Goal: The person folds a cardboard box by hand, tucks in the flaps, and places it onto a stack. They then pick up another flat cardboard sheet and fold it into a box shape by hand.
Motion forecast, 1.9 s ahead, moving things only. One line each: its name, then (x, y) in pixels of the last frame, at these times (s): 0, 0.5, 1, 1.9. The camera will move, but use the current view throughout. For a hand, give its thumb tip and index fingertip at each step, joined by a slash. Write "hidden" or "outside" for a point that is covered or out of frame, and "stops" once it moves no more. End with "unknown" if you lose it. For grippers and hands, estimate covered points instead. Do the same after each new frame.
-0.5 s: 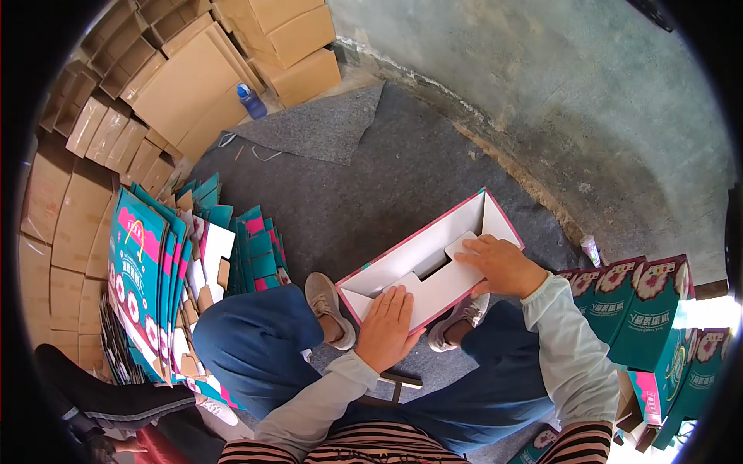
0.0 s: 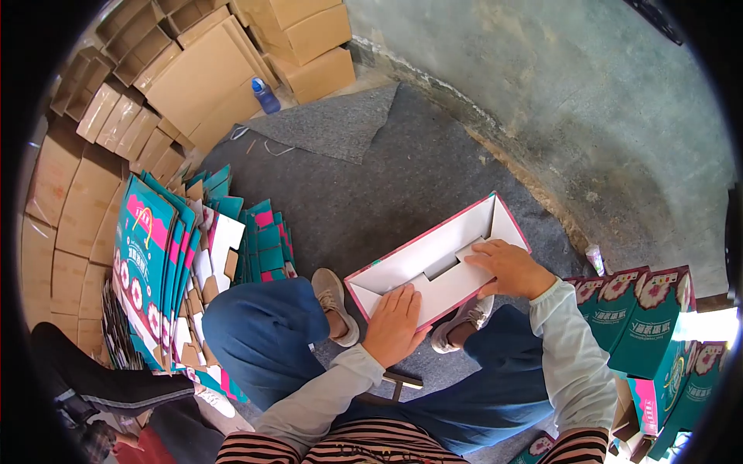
teal and pink cardboard gift box: (439, 264) (437, 262) (437, 263) (425, 220)
left hand: (426, 328)/(418, 293) (408, 323)/(393, 286) (417, 318)/(399, 279) (362, 283)/(351, 251)
right hand: (483, 296)/(469, 259) (496, 255)/(500, 238) (476, 275)/(478, 241) (540, 213)/(515, 222)

